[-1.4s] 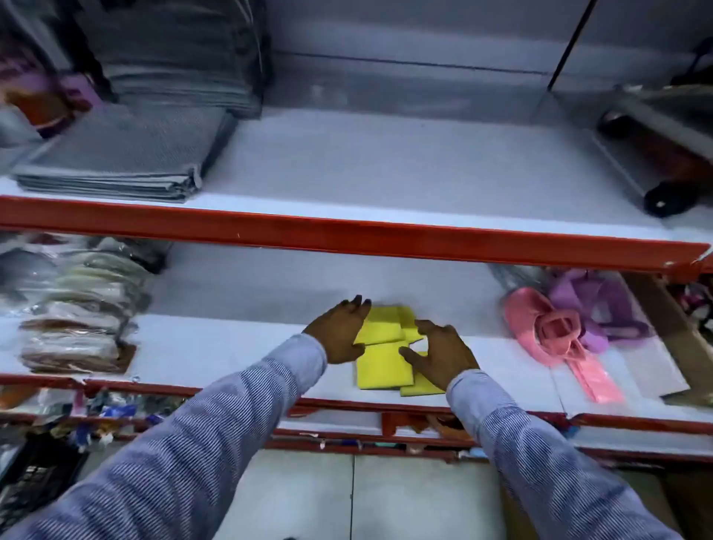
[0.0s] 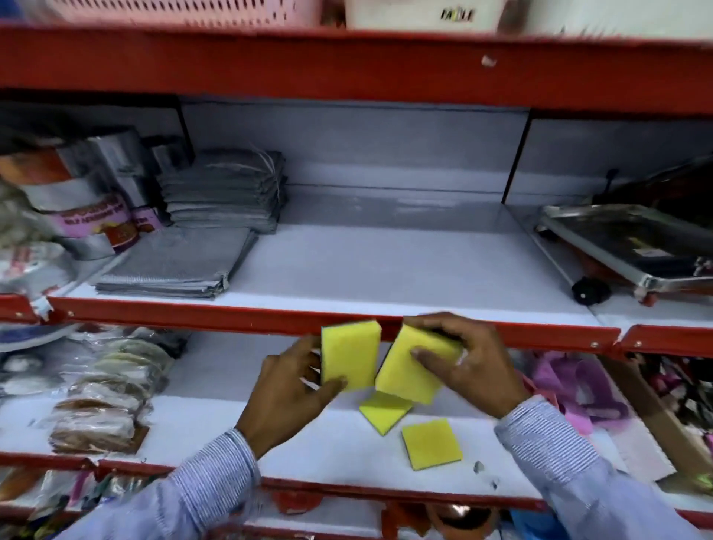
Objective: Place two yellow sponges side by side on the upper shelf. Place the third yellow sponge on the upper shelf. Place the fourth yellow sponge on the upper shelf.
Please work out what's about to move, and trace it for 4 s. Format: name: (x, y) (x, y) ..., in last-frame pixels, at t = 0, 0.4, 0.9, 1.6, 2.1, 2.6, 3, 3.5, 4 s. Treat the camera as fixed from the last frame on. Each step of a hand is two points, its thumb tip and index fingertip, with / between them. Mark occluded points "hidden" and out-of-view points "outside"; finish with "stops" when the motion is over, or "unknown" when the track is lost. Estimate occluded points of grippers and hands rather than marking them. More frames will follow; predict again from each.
yellow sponge: (350, 354) (340, 273) (347, 286) stops
yellow sponge: (416, 363) (400, 281) (395, 292) stops
yellow sponge: (431, 443) (431, 443) (431, 443) (416, 430) (457, 301) (439, 291) stops
yellow sponge: (385, 411) (385, 411) (385, 411) (385, 411) (385, 411) (385, 411) (385, 411) (380, 399) (470, 300)
left hand: (344, 382)/(333, 356) (335, 277)/(322, 267) (328, 282)/(311, 251) (330, 283)/(312, 255) (331, 283)/(312, 260) (331, 284)/(310, 262) (332, 281)/(311, 258) (327, 281)/(309, 257) (331, 284)/(313, 261)
right hand: (413, 354)/(409, 326) (398, 260)/(388, 250) (402, 321)/(384, 307) (405, 452)/(423, 412) (450, 339)/(453, 291) (429, 306)/(417, 260) (400, 407)/(392, 392) (380, 432)/(377, 374) (467, 345)/(455, 263)

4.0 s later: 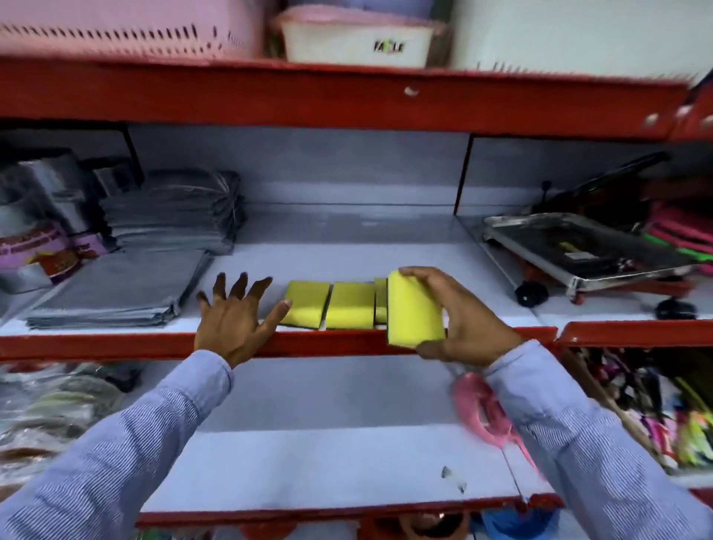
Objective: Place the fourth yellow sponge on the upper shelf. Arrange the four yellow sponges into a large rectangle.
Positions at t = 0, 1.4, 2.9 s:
yellow sponge: (382, 301) (414, 310) (397, 311)
yellow sponge: (414, 311) (456, 310) hidden
left hand: (286, 303)/(269, 280) (397, 318)/(401, 301) (302, 315)/(314, 292)
right hand: (417, 354)/(403, 275) (444, 322)/(426, 297) (411, 316)/(402, 294)

